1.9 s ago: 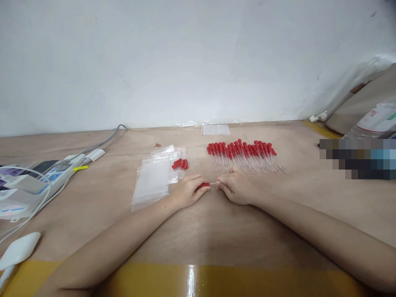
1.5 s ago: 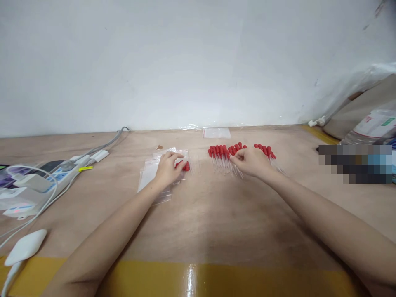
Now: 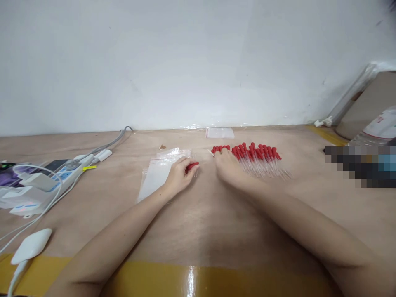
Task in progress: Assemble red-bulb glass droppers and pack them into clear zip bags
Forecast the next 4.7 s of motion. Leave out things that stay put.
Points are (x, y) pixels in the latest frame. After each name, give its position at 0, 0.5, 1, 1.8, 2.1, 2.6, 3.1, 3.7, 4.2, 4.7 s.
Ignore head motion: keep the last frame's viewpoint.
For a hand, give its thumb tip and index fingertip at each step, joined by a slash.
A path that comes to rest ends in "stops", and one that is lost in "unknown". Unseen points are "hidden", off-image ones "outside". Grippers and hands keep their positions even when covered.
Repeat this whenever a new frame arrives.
red rubber bulb: (192, 165) (210, 181) (213, 187) (218, 175) (246, 142) hidden hidden hidden hidden hidden
clear glass dropper tube: hidden (223, 180) (224, 188) (228, 177) hidden hidden hidden hidden hidden hidden
red rubber bulb: (181, 168) (181, 168) (181, 168) (181, 168) (182, 167) (183, 166) (183, 166) (196, 164) (208, 174) (208, 177)
clear glass dropper tube: hidden hidden hidden hidden hidden hidden (196, 168) (220, 164) (220, 173) (219, 178)
left hand: (197, 166)/(198, 165) (215, 184)/(215, 182) (216, 189)/(217, 190) (211, 181)/(210, 168) (185, 162)/(184, 161) (182, 166)/(183, 168) (183, 167)/(184, 167) (198, 166)/(200, 161) (210, 177)/(212, 174) (210, 178)/(213, 178)
right hand: (221, 164)/(217, 160) (232, 186)/(228, 184) (230, 187)/(225, 189) (231, 177)/(229, 181) (250, 151)/(254, 157) (232, 154)/(238, 159) (196, 162)/(201, 162) (221, 165)/(219, 166) (228, 177)/(224, 176) (228, 179)/(223, 179)

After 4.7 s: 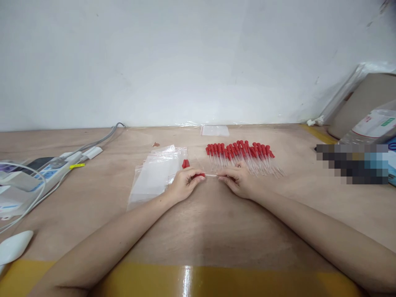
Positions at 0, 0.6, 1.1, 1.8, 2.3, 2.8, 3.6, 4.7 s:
red rubber bulb: (200, 175) (201, 182) (204, 184) (204, 150) stops
red rubber bulb: (184, 164) (184, 164) (184, 164) (184, 164) (184, 164) (195, 164) (200, 174) (202, 180)
clear glass dropper tube: hidden hidden hidden hidden (196, 166) (217, 161) (211, 173) (211, 181)
left hand: (203, 176)/(206, 176) (207, 184)/(208, 184) (206, 185)/(208, 184) (188, 165)/(190, 163) (185, 163)/(189, 162) (193, 167)/(197, 163) (203, 175)/(205, 174) (206, 182)/(208, 182)
right hand: (221, 177)/(216, 177) (221, 179)/(217, 181) (217, 181)/(221, 190) (206, 155)/(209, 159) (198, 162)/(203, 164) (221, 164)/(216, 160) (219, 178)/(214, 178) (215, 182)/(214, 188)

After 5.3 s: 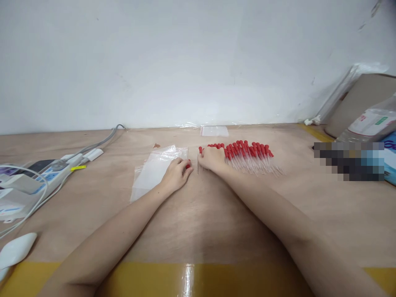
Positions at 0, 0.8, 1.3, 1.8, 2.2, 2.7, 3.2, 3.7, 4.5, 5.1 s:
red rubber bulb: (188, 165) (188, 163) (201, 170) (205, 179) (205, 182) (206, 180) (229, 151) hidden hidden hidden
clear glass dropper tube: (198, 166) (203, 160) (214, 170) (216, 179) (214, 182) (213, 181) hidden hidden hidden hidden
clear zip bag: hidden hidden hidden hidden hidden (159, 169) (158, 171) (156, 165) (214, 190) (213, 191)
red-bulb glass dropper: hidden hidden hidden hidden hidden hidden hidden hidden (228, 147) (249, 147)
left hand: (191, 168)/(192, 165) (192, 164)/(194, 163) (203, 173)/(204, 172) (208, 181)/(211, 183) (210, 185)/(211, 184) (207, 183)/(211, 179) (174, 167)/(164, 164) (168, 158)/(170, 161) (218, 217)/(225, 192) (218, 217)/(225, 193)
right hand: (201, 155)/(204, 157) (204, 155)/(205, 155) (221, 173)/(218, 173) (221, 179)/(218, 181) (218, 180)/(216, 184) (215, 182)/(214, 186) (228, 152)/(230, 157) (224, 150)/(228, 153) (225, 144)/(226, 141) (248, 136)/(250, 138)

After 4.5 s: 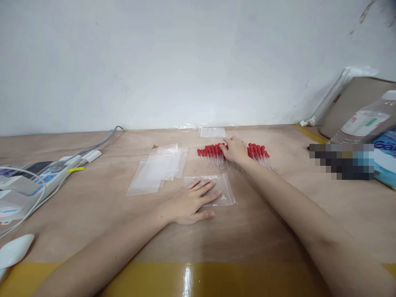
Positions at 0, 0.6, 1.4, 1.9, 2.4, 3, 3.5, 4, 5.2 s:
red-bulb glass dropper: (225, 148) (245, 148) (239, 175) (224, 189) (223, 190) (216, 192) (214, 197) (212, 201) (215, 200)
left hand: (214, 217)/(222, 193) (215, 217)/(222, 193) (215, 218)/(224, 193) (217, 218)/(226, 193) (206, 202)/(211, 190) (208, 202)/(213, 188) (204, 206)/(209, 194) (203, 205)/(209, 201) (204, 206)/(216, 199)
right hand: (222, 145)/(223, 142) (243, 138)/(246, 139) (249, 165)/(250, 166) (230, 191)/(228, 187) (228, 195)/(223, 183) (225, 198)/(227, 188) (226, 197)/(224, 198) (235, 171)/(236, 173) (247, 166)/(257, 152)

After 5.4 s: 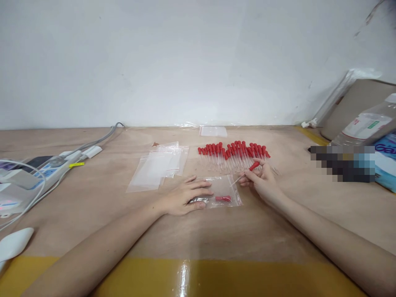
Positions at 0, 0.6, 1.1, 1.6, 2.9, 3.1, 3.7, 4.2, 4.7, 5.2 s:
red-bulb glass dropper: (247, 172) (222, 192) (214, 194) stops
red-bulb glass dropper: hidden hidden hidden (223, 149) (219, 189) (217, 190) stops
red-bulb glass dropper: hidden hidden hidden hidden hidden hidden (227, 152) (243, 144) (242, 174) (224, 183)
left hand: (206, 206)/(216, 194) (206, 206)/(216, 185) (205, 205)/(215, 190) (204, 207)/(215, 191) (206, 207)/(214, 182) (206, 206)/(214, 182) (206, 207)/(215, 189) unknown
right hand: (244, 169)/(252, 160) (231, 194)/(229, 191) (233, 163)/(234, 163) (219, 143)/(221, 146) (230, 185)/(228, 186) (228, 187)/(224, 188) (224, 153)/(223, 148) (239, 143)/(244, 139) (249, 166)/(255, 168) (227, 182)/(230, 182)

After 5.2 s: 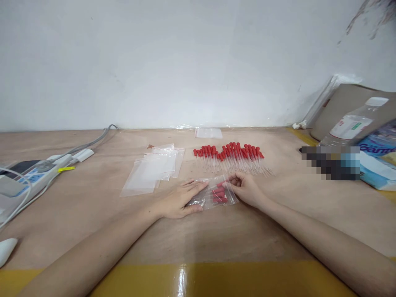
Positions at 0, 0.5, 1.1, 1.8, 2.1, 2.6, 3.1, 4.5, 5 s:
red-bulb glass dropper: (220, 185) (209, 189) stops
red-bulb glass dropper: hidden hidden (214, 152) (242, 168) (231, 174) (222, 180) (214, 184) (209, 186) (210, 186)
right hand: (223, 183)/(226, 183) (229, 182)/(225, 183) (212, 148)/(213, 151) (246, 156)/(252, 157) (237, 166)/(243, 167) (225, 179)/(231, 178) (219, 185)/(222, 182) (224, 187)/(221, 187) (224, 175)/(226, 187)

